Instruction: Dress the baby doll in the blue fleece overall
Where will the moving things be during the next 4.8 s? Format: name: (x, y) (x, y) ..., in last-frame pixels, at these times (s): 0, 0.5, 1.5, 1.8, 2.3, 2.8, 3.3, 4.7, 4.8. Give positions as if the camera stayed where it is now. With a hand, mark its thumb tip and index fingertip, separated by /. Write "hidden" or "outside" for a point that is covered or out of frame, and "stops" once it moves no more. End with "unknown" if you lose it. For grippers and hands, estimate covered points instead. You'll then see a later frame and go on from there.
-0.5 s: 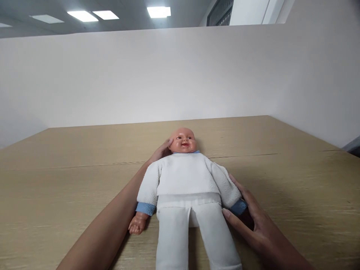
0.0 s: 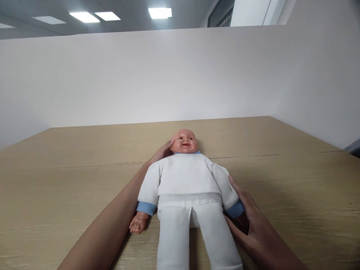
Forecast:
baby doll in white clothes: (188, 192) (189, 192) (200, 217) stops
blue fleece overall: hidden hidden hidden outside outside outside outside (235, 229) (231, 221)
left hand: (176, 140)/(183, 139) (176, 140)/(185, 141) (148, 163)/(155, 159) (115, 226)/(121, 211) unknown

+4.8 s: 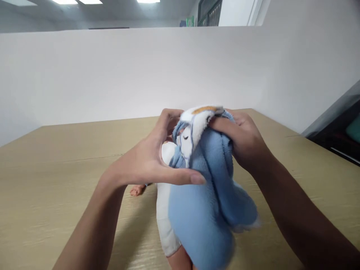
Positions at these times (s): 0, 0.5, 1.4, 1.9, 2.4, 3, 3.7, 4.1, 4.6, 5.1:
blue fleece overall: (207, 184) (190, 169) (188, 170) (188, 176) (184, 175) (188, 181) (191, 189) (199, 162) (199, 174) (185, 212)
left hand: (201, 181)/(194, 121) (183, 124)/(176, 133) (176, 115)/(179, 120) (173, 150)/(168, 150) (178, 161)/(171, 153) (172, 156)/(168, 158) unknown
right hand: (203, 118)/(199, 127) (213, 165)/(201, 152) (215, 180)/(185, 132) (212, 152)/(222, 134) (210, 168)/(196, 144) (204, 180)/(181, 144) (224, 211)/(188, 179) (227, 164)/(210, 162) (226, 236)/(186, 168) (195, 244)/(200, 233)

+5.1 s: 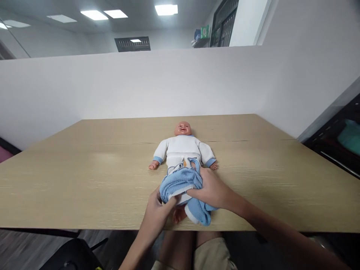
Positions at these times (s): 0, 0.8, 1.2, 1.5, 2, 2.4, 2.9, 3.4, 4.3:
blue fleece overall: (184, 186) (183, 180) (184, 181) (184, 182) (183, 200) (182, 194) (182, 178) (186, 184) (194, 181)
left hand: (182, 191)/(180, 188) (175, 179)/(176, 176) (178, 184)/(176, 179) (176, 187)/(176, 184) (172, 206)/(172, 198) (170, 198)/(167, 188) (172, 182)/(173, 171) (167, 183)/(167, 166) (192, 172)/(196, 169)
right hand: (188, 189)/(191, 185) (186, 185)/(187, 176) (186, 188)/(186, 175) (188, 187)/(189, 181) (185, 196)/(185, 193) (184, 198)/(181, 187) (188, 189)/(181, 173) (192, 179)/(190, 172) (204, 162)/(195, 161)

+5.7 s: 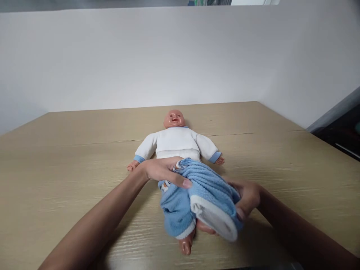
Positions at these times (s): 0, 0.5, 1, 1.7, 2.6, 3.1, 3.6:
blue fleece overall: (196, 195) (194, 189) (202, 218) (197, 213) (188, 191) (181, 196) (175, 180)
left hand: (191, 190)/(192, 190) (194, 192)/(208, 176) (204, 214)/(206, 193) (202, 224)/(201, 185) (177, 177)/(170, 171) (156, 176)/(163, 172) (161, 146)/(158, 152)
right hand: (242, 219)/(212, 205) (211, 184)/(203, 174) (214, 232)/(219, 213) (204, 225)/(209, 205) (201, 162)/(205, 165) (195, 168)/(197, 172) (192, 145)/(192, 149)

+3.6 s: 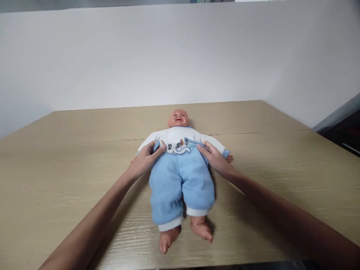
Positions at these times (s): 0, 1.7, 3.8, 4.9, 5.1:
left hand: (168, 145)/(164, 151) (156, 159)/(164, 150) (155, 148)/(157, 149) (159, 145)/(162, 141) (159, 146)/(162, 144)
right hand: (198, 144)/(197, 148) (204, 162)/(194, 153) (206, 145)/(205, 149) (202, 145)/(197, 141) (201, 148)/(199, 150)

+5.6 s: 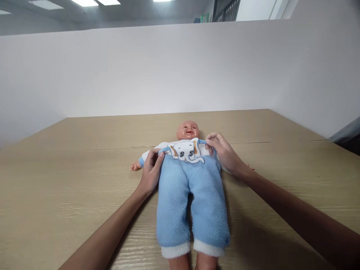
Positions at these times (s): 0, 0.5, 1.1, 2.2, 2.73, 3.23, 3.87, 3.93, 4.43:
left hand: (163, 153)/(165, 154) (163, 155)/(163, 154) (159, 165)/(159, 160) unknown
right hand: (206, 140)/(208, 142) (157, 152)/(156, 152) (174, 143)/(166, 139) (180, 143)/(182, 142) (183, 139)/(184, 139) (184, 140)/(181, 139) (189, 145)/(193, 147) (192, 145)/(195, 148) (238, 176)/(234, 162)

